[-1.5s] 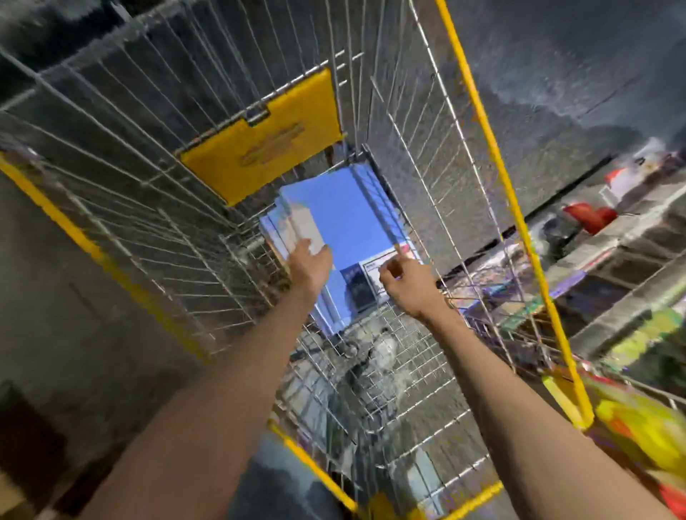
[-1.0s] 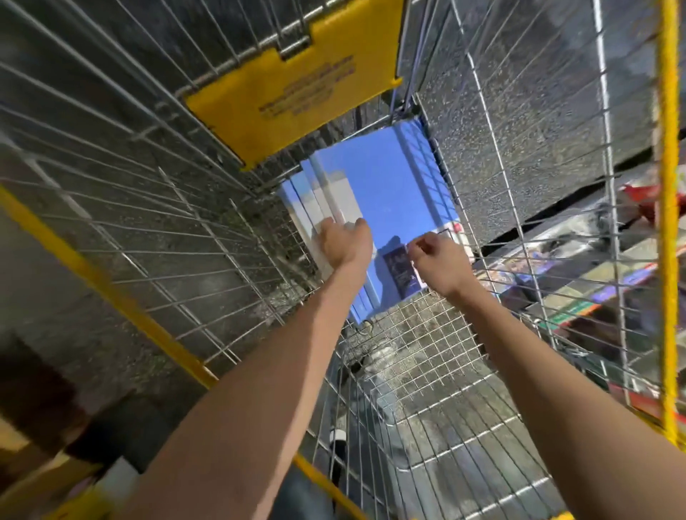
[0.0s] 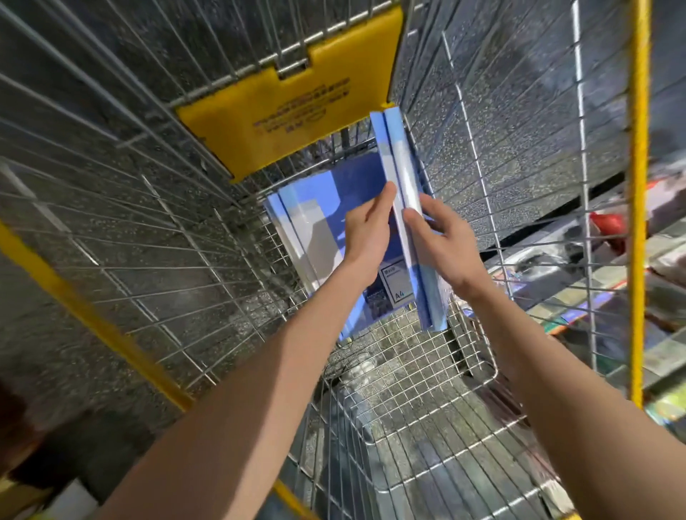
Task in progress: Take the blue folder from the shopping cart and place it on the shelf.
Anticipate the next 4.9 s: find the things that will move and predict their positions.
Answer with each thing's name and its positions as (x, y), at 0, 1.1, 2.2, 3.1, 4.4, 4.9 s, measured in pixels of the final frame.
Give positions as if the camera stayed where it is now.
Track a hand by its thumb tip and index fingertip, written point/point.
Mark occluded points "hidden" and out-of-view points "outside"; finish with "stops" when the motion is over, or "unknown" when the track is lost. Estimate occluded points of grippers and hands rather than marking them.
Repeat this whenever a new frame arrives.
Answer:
blue folder: (418, 214) (446, 219) (462, 212) (563, 302) hidden hidden
blue folder: (403, 223) (432, 219) (438, 226) (533, 331) hidden hidden
left hand: (397, 183)/(397, 207) (420, 183)/(420, 192) (443, 190)/(429, 174) (608, 270)/(547, 222) unknown
right hand: (409, 210)/(412, 197) (423, 231)/(439, 223) (453, 217)/(457, 187) (551, 327)/(563, 271) unknown

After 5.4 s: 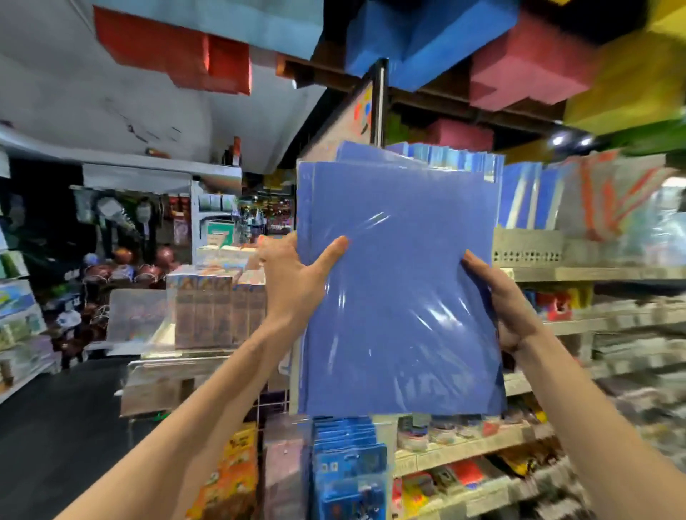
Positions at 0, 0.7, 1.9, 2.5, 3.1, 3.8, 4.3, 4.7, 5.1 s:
blue folder: (407, 277) (550, 232) (592, 167) (541, 173) (539, 168) (512, 193) stops
blue folder: (399, 289) (542, 239) (509, 236) (491, 234) (486, 229) (483, 227) (486, 226) (518, 214) (602, 195)
left hand: (345, 236)/(334, 237) (500, 198)/(478, 218) (498, 202)/(488, 201) (485, 200)/(477, 201) (476, 196)/(473, 197) (472, 195)/(465, 195) (472, 197)/(465, 194) (494, 186)/(489, 183) (552, 184)/(539, 177)
right hand: (462, 256)/(438, 259) (599, 207)/(584, 212) (620, 143)/(623, 155) (562, 153)/(563, 161) (549, 158)/(549, 161) (527, 175)/(517, 181) (519, 201)/(516, 206) (549, 196)/(542, 208) (635, 183)/(628, 175)

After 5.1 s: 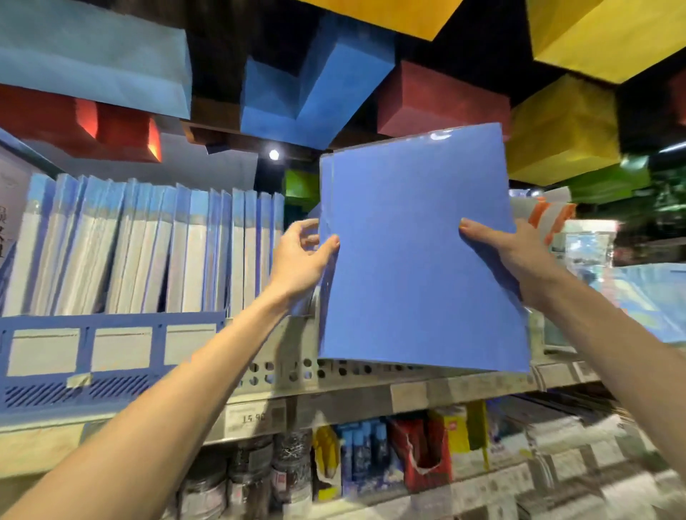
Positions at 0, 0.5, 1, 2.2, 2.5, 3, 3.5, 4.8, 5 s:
blue folder: (313, 251) (316, 248) (304, 252) (290, 251) (293, 256) (292, 257) (292, 257) (296, 260) (297, 258)
blue folder: (420, 252) (492, 194) (421, 209) (372, 235) (371, 239) (369, 245) (376, 249) (372, 252) (368, 253)
left hand: (335, 237)/(323, 226) (380, 275)/(385, 246) (354, 288)/(352, 259) (331, 283)/(332, 253) (332, 284)/(333, 255) (330, 284)/(333, 254) (331, 284)/(334, 255) stops
right hand: (460, 225)/(454, 212) (514, 173)/(514, 167) (430, 193)/(427, 195) (381, 220)/(384, 223) (377, 235)/(382, 234) (375, 247)/(379, 245) (379, 259)/(382, 264) (387, 262)/(382, 243) (384, 261)/(379, 244)

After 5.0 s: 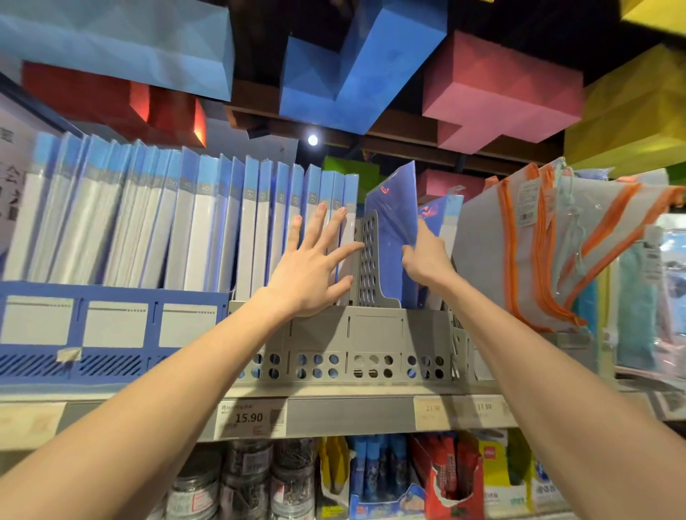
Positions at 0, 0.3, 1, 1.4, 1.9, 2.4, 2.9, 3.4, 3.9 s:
blue folder: (393, 236) (399, 240) (392, 267) hidden hidden hidden hidden hidden hidden
left hand: (352, 274)/(359, 238) (354, 277)/(364, 237) (104, 276)/(120, 278) outside unknown
right hand: (412, 248)/(409, 229) (406, 242)/(418, 242) (187, 254)/(183, 258) outside unknown

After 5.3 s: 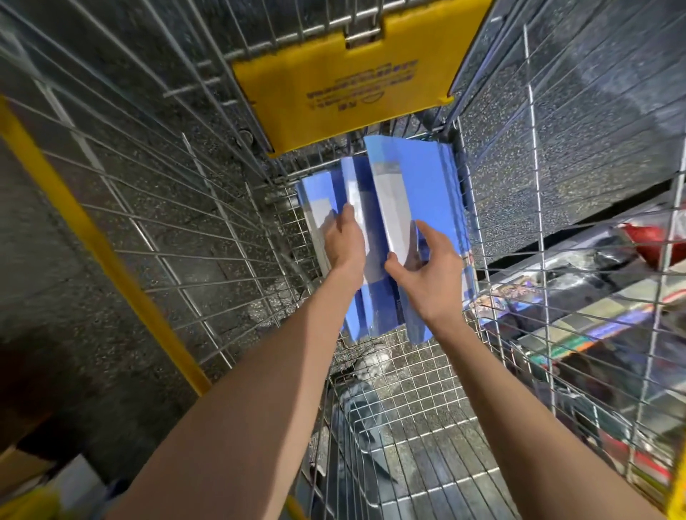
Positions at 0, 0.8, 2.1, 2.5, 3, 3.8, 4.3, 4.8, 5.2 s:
pair of blue folders: (405, 238) (422, 230) (443, 207) (469, 209) (565, 289) hidden hidden hidden hidden
left hand: (347, 206)/(343, 210) (403, 206)/(388, 204) (490, 172)/(470, 182) (499, 188)/(497, 165) outside unknown
right hand: (389, 258)/(415, 224) (397, 250)/(433, 221) (441, 252)/(453, 231) (506, 257)/(517, 211) outside unknown

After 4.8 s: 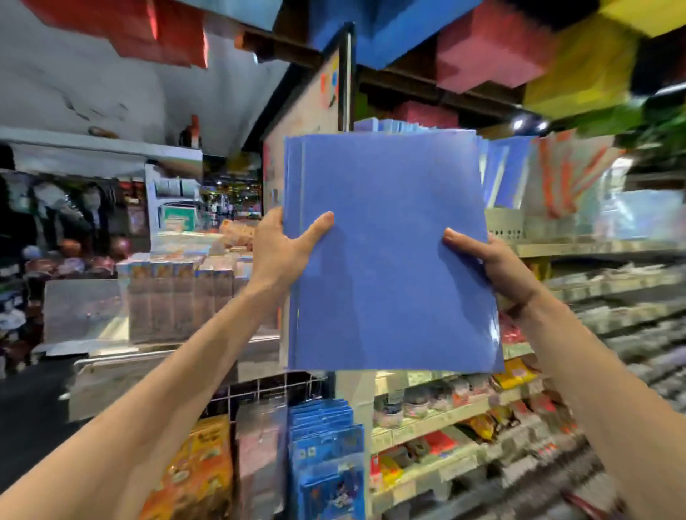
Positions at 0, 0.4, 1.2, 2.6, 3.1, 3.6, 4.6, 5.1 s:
pair of blue folders: (388, 252) (573, 205) (629, 159) (534, 165) stops
left hand: (330, 216)/(313, 217) (491, 198)/(474, 179) (545, 195)/(547, 178) (526, 183)/(520, 173) (525, 184)/(521, 171) (525, 185)/(520, 172) stops
right hand: (445, 236)/(430, 231) (621, 191)/(611, 182) (649, 150)/(651, 145) (540, 161)/(539, 155) (544, 166)/(542, 163) (538, 163)/(537, 163) (534, 173)/(536, 167) (533, 174)/(537, 161)

